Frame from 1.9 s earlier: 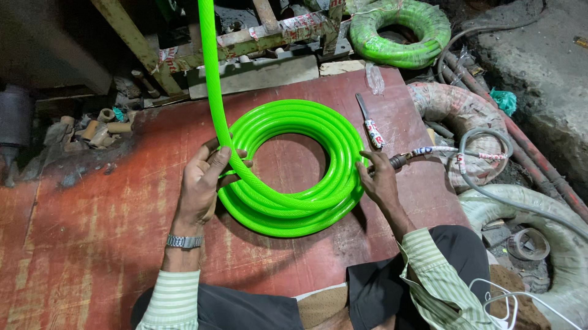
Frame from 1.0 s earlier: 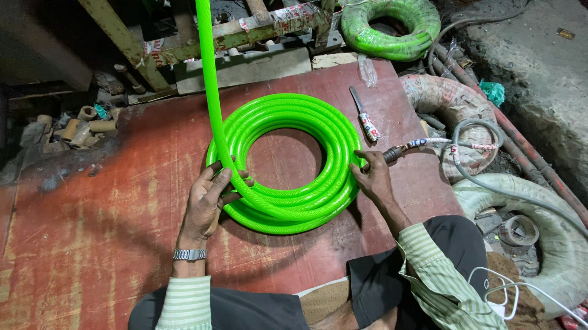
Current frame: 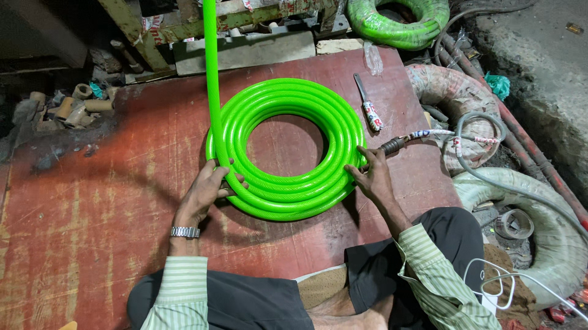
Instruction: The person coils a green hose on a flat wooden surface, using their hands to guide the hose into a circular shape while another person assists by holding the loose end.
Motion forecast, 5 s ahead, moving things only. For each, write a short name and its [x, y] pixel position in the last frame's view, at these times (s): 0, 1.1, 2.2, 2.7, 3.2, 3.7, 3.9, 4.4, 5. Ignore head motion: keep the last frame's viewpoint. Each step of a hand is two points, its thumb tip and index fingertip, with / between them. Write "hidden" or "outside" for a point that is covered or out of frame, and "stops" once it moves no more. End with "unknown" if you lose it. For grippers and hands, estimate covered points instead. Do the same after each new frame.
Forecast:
bright green hose: [286, 102] [283, 101] [280, 102] [281, 102] [281, 101] [281, 99] [275, 94] stops
left hand: [227, 168]/[231, 161] [223, 164]/[220, 169] [226, 167]/[212, 160] [218, 152]/[209, 151] [219, 151]/[210, 145] [217, 151]/[212, 136] stops
right hand: [347, 165]/[360, 146] [327, 203]/[326, 196] [324, 204]/[326, 194] [323, 204]/[327, 193] [290, 160]/[294, 157] [243, 17]/[244, 2] outside outside outside

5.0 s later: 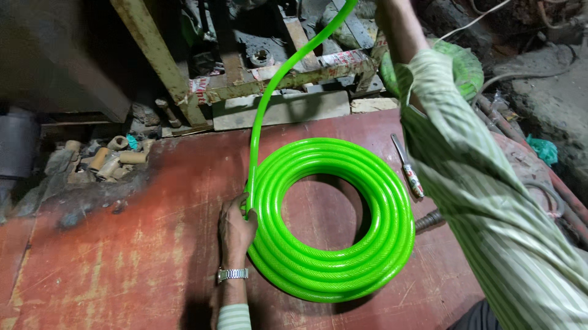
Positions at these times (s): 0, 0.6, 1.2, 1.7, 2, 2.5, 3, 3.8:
right hand: outside [394, 20]/[395, 16] [353, 113]/[358, 109] [439, 109]/[436, 101] [504, 114]/[499, 102] [485, 149]/[485, 138] [442, 171]/[445, 159] [420, 189]/[420, 180]

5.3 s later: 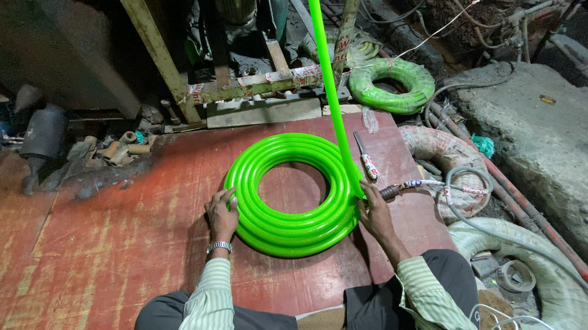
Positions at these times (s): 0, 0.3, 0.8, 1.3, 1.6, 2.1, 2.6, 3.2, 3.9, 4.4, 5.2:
left hand: [236, 198]/[235, 187] [236, 199]/[234, 189] [235, 199]/[234, 187] [236, 199]/[234, 186] [236, 199]/[234, 187] [244, 190]/[244, 182] [284, 203]/[287, 195] [289, 222]/[289, 216] [264, 209]/[249, 191] [240, 205]/[236, 186] [234, 192]/[238, 201]
right hand: [357, 200]/[357, 185] [358, 204]/[354, 190] [361, 208]/[355, 196] [361, 208]/[352, 195] [362, 208]/[352, 195] [366, 204]/[352, 194] [361, 197]/[367, 184] [357, 200]/[363, 186] [348, 212]/[364, 193] [343, 221]/[365, 200] [346, 220]/[366, 202]

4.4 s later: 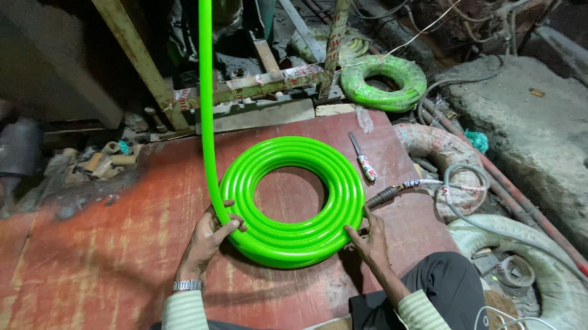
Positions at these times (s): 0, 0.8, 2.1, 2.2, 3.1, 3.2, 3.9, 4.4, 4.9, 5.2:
bright green hose: [289, 155] [283, 157] [275, 158] [274, 158] [273, 155] [272, 154] [262, 157] [269, 156] [271, 156] [275, 155]
left hand: [237, 222]/[231, 201] [230, 207]/[234, 215] [228, 219]/[218, 210] [229, 218]/[216, 204] [220, 202]/[226, 182] [220, 202]/[224, 180] [216, 201]/[207, 180] [216, 201]/[215, 186] stops
right hand: [345, 229]/[365, 206] [348, 228]/[367, 208] [303, 268]/[295, 258] [305, 268]/[296, 257] [233, 181]/[241, 177] [240, 164]/[248, 165] [328, 21]/[337, 3] [305, 59]/[313, 48] [303, 87]/[304, 66] [314, 96]/[317, 77]

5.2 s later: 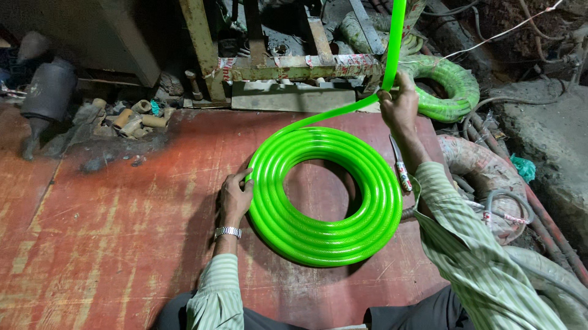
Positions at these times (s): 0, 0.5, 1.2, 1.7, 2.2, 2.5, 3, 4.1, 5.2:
bright green hose: [322, 148] [323, 147] [323, 147] [324, 147] [326, 147] [323, 147] [328, 147] [333, 148] [334, 149]
left hand: [251, 182]/[251, 169] [251, 183]/[251, 169] [250, 183]/[251, 169] [249, 183]/[251, 169] [236, 180]/[243, 167] [228, 179]/[232, 166] [236, 180]/[239, 167] [238, 180]/[239, 168] [241, 184]/[241, 172]
right hand: [380, 91]/[389, 71] [379, 105]/[386, 88] [388, 123]/[391, 112] [386, 134]/[387, 125] [383, 147]/[385, 135] [389, 143]/[394, 134] [434, 125]/[449, 109] [420, 169]/[429, 156] [415, 203]/[420, 185]

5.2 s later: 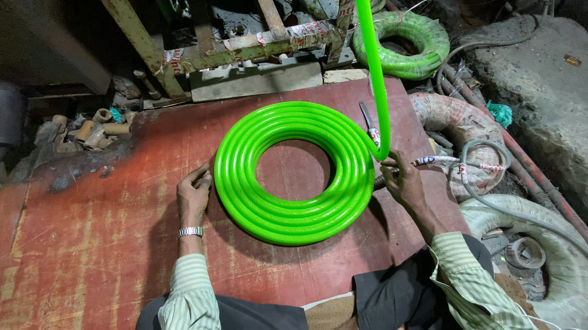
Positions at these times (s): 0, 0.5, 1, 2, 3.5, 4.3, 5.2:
left hand: [209, 177]/[207, 165] [205, 172]/[201, 164] [235, 135]/[234, 141] [271, 80]/[265, 74] [239, 157]/[240, 151] [240, 179]/[246, 173] [251, 202]/[253, 190]
right hand: [382, 168]/[384, 149] [380, 171]/[380, 152] [375, 175]/[365, 160] [377, 177]/[364, 162] [369, 163]/[381, 150] stops

